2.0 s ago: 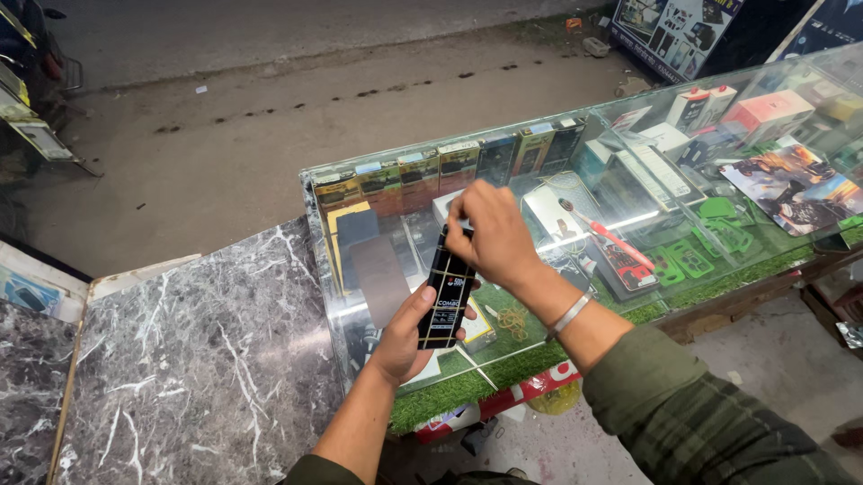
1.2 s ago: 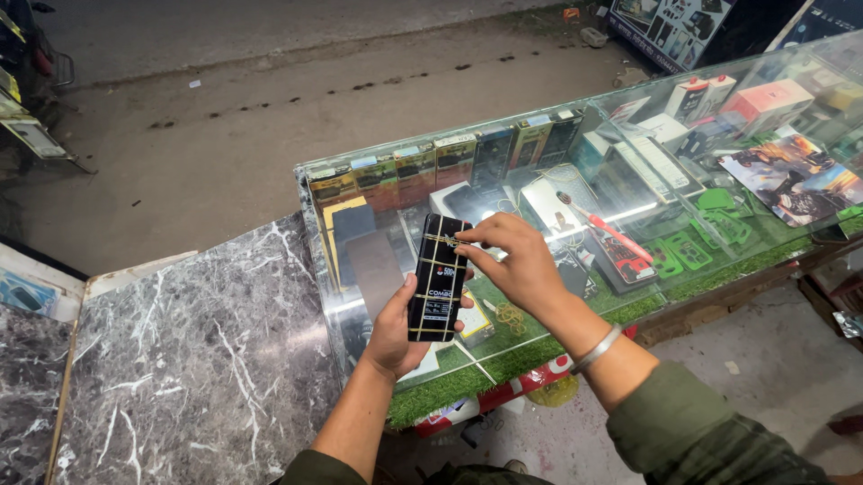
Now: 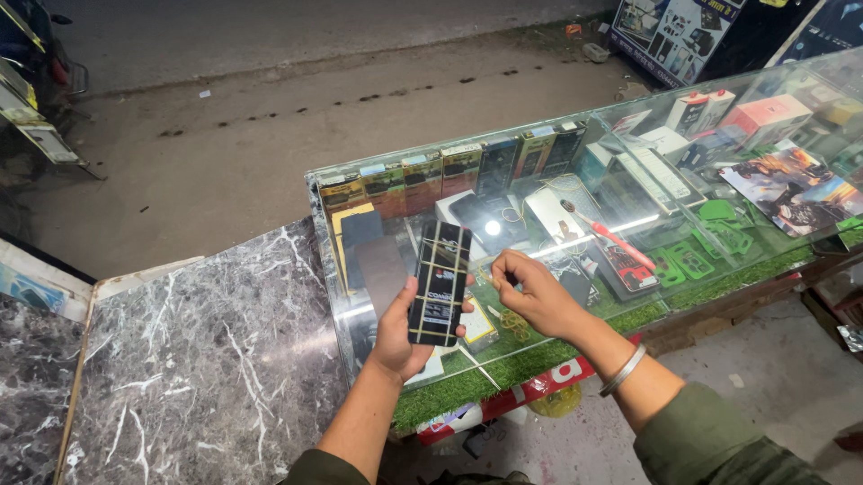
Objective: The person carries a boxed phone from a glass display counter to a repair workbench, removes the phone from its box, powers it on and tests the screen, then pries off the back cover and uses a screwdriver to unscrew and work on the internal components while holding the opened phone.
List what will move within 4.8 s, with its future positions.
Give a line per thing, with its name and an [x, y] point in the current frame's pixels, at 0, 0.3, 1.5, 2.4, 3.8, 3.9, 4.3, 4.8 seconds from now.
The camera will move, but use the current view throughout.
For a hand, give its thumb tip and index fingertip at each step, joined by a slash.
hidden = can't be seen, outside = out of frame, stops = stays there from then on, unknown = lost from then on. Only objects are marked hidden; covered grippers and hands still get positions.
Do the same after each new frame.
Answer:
yellow rubber band: [442, 267] [456, 278] [446, 269] [503, 236] hidden hidden hidden hidden
yellow rubber band: [437, 300] [447, 312] [442, 304] [440, 300] [439, 305] [440, 305] [442, 299] [480, 215]
yellow rubber band: [429, 283] [443, 288] [435, 284] [429, 280] [437, 281] [437, 281] [443, 272] [441, 286]
left hand: [411, 275]/[453, 264] [427, 285]/[468, 275] [419, 278]/[459, 275] [416, 277]/[454, 263] [435, 322]/[451, 269] [435, 323]/[451, 271] [437, 322]/[448, 268] [437, 328]/[466, 282]
right hand: [498, 286]/[503, 284] [483, 223]/[492, 220] [452, 276]/[455, 267] [499, 242]/[505, 242] [453, 310]/[460, 303] [452, 313]/[460, 305] [448, 299]/[450, 296] [479, 201]/[486, 205]

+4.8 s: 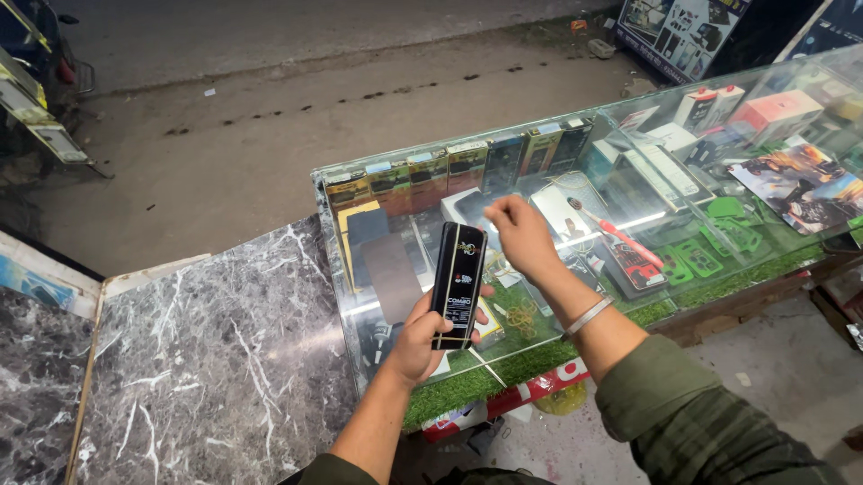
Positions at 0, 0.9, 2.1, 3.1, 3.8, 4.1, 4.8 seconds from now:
black phone with printed screen film: [458, 286] [445, 236] [428, 238] [455, 278] [401, 308] [398, 310] [394, 310]
yellow rubber band: [452, 339] [465, 274] [493, 283] hidden hidden hidden hidden
yellow rubber band: [448, 284] [433, 237] [417, 239] [475, 213] hidden hidden hidden
left hand: [444, 326]/[473, 279] [454, 263]/[455, 224] [406, 234]/[437, 223] [467, 283]/[443, 247] [387, 302]/[412, 294] [383, 301]/[408, 292] [369, 301]/[398, 292]
right hand: [486, 199]/[492, 202] [483, 273]/[482, 260] [493, 293]/[498, 287] [477, 215]/[486, 214] [447, 295]/[450, 269] [459, 291]/[466, 283] [579, 335]/[576, 344]

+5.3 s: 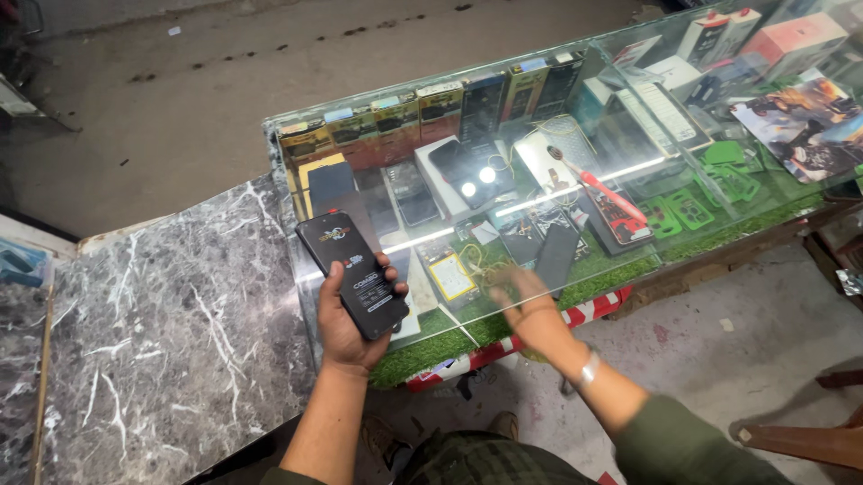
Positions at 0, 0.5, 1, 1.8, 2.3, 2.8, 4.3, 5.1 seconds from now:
black phone with printed screen film: [353, 275] [352, 337] [428, 411] [443, 277] stops
smartphone in brown case: hidden hidden hidden hidden hidden hidden outside [48, 443]
left hand: [333, 263]/[369, 255] [334, 344]/[381, 304] [418, 415]/[442, 388] [446, 273]/[410, 255] [440, 328]/[432, 307] [506, 407]/[496, 383] outside [77, 460]/[56, 427]
right hand: [482, 283]/[488, 265] [492, 320]/[462, 280] [503, 286]/[499, 282] [629, 338]/[624, 329] [812, 219]/[830, 216] [798, 184]/[837, 184] outside [105, 464]/[143, 452]

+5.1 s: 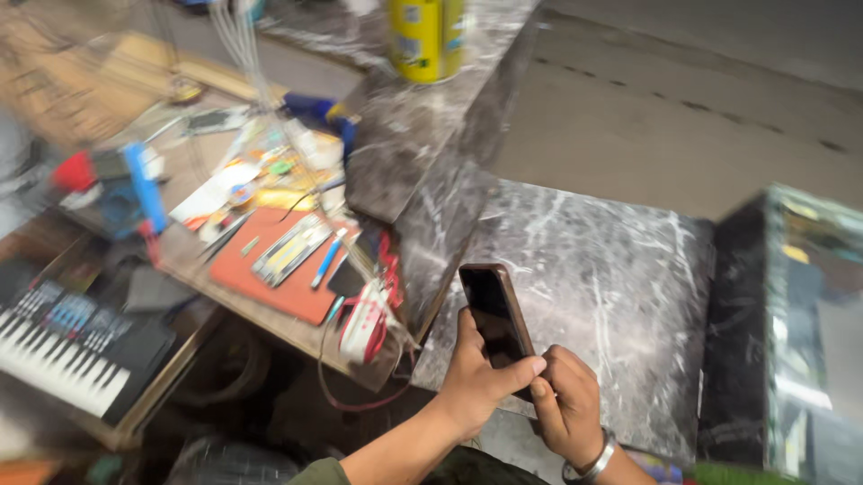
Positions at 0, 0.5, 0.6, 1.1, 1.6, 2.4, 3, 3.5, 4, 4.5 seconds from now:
smartphone in brown case: [498, 323] [516, 372] [515, 389] [476, 479] [318, 359] [295, 293] [284, 306] [277, 316] [285, 318] [297, 326]
left hand: [537, 363]/[504, 315] [518, 429]/[524, 359] [515, 449]/[527, 370] outside/[500, 440] [302, 413]/[344, 329] [249, 311]/[261, 270] [235, 321]/[241, 274] [232, 322]/[237, 282] [235, 304]/[234, 275] [250, 309]/[237, 281]
right hand: [532, 376]/[538, 383] [575, 343]/[555, 367] [572, 347]/[565, 381] [545, 443]/[518, 448] [344, 369]/[379, 334] [322, 288]/[326, 272] [303, 307]/[324, 295] [297, 319]/[318, 304] [311, 323]/[333, 317] [321, 328]/[341, 317]

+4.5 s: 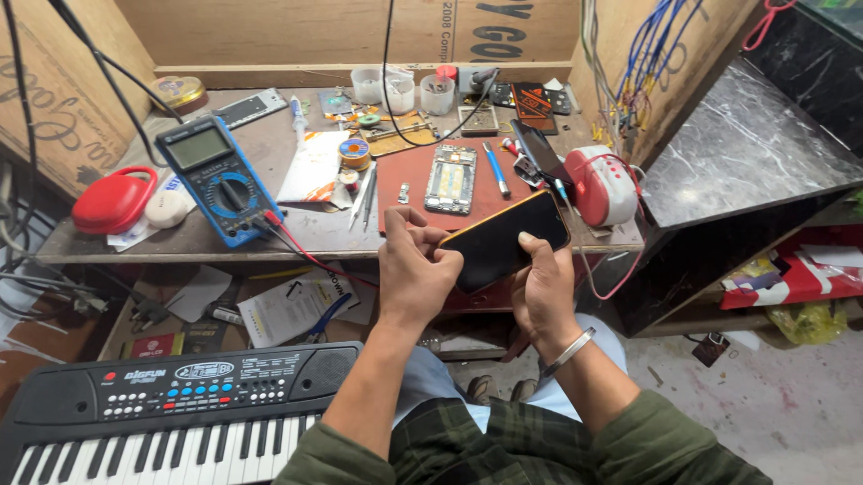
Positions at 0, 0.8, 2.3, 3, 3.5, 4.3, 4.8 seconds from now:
smartphone in brown case: [504, 242] [495, 226] [494, 212] [454, 180] [455, 186] [443, 197] [445, 198]
left hand: [446, 250]/[418, 226] [442, 248]/[413, 223] [439, 244]/[426, 219] [480, 212]/[433, 172] [493, 201]/[448, 180] [492, 211]/[408, 207] [494, 216]/[406, 199]
right hand: [525, 237]/[535, 220] [517, 219]/[520, 192] [512, 195]/[511, 170] [496, 205]/[498, 155] [498, 229]/[508, 173] [492, 224]/[506, 204] [495, 234]/[506, 210]

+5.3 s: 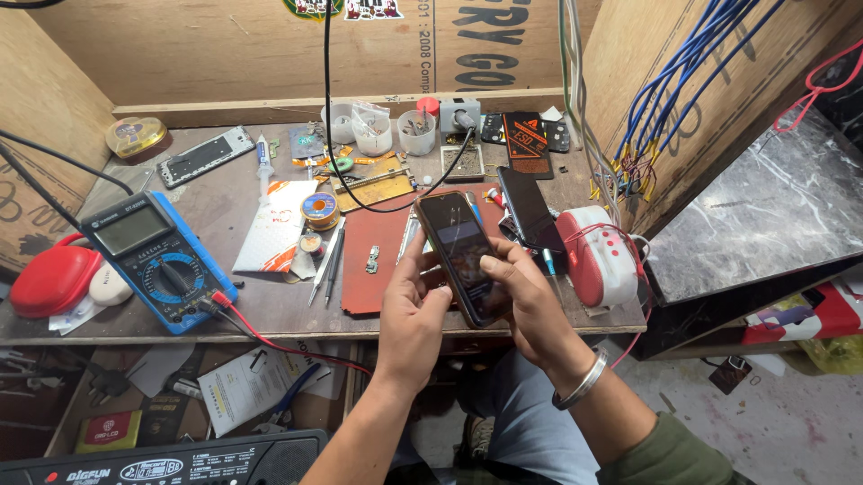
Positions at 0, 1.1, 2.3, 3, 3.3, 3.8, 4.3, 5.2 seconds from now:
smartphone in brown case: [465, 257] [460, 285] [459, 301] [460, 303] [463, 284] [413, 260] [413, 265] [421, 266]
left hand: [450, 286]/[427, 219] [437, 276]/[426, 216] [419, 266]/[390, 238] [412, 267]/[386, 238] [428, 261]/[409, 232] [436, 272]/[402, 242] [455, 280]/[398, 251] [465, 286]/[402, 239]
right hand: [489, 262]/[478, 244] [490, 266]/[468, 256] [489, 291]/[474, 276] [491, 287]/[473, 276] [487, 273]/[478, 254] [489, 297]/[486, 245] [479, 303]/[494, 268] [468, 292]/[478, 258]

